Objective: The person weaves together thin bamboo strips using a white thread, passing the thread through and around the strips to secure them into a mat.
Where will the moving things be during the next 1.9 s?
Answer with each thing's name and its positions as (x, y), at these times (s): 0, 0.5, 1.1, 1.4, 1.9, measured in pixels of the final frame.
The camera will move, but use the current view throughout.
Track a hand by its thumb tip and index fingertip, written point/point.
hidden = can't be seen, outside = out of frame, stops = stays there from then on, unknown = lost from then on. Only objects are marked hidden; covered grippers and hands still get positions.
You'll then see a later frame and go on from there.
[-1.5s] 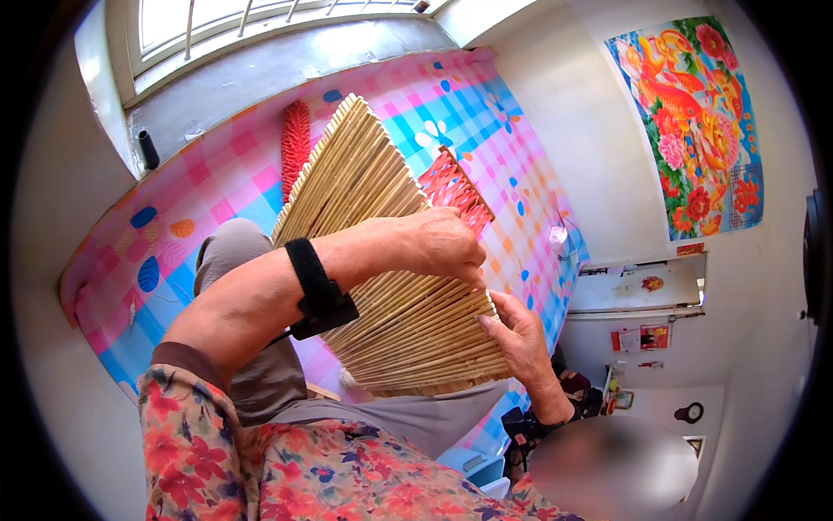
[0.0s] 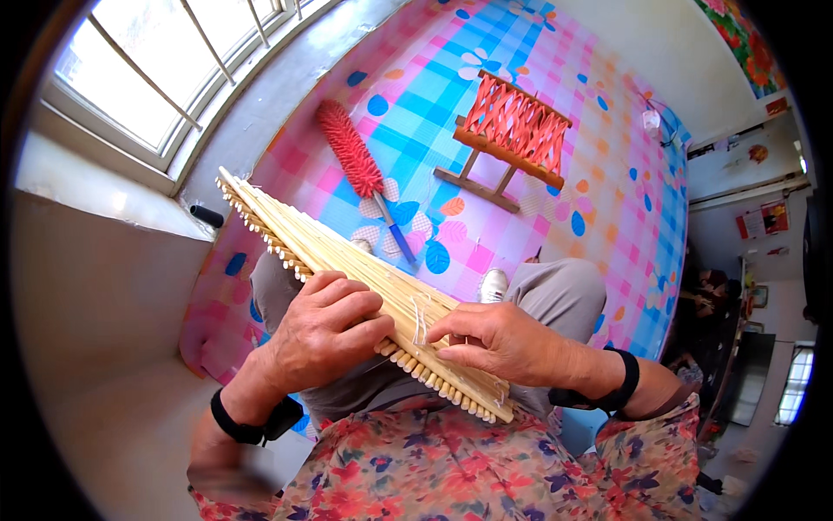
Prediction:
bamboo strip mat: (377, 289) (370, 282) (367, 287) (368, 285) (357, 278)
white thread: (419, 323) (405, 333) (406, 346) (404, 326) (397, 316)
left hand: (378, 339)/(387, 324) (366, 345)/(373, 329) (367, 354)/(368, 333) (366, 354)/(372, 332) (367, 357)/(380, 340)
right hand: (445, 351)/(435, 338) (420, 346)/(419, 336) (413, 337)/(407, 335) (429, 329)/(430, 334) (399, 276)/(402, 306)

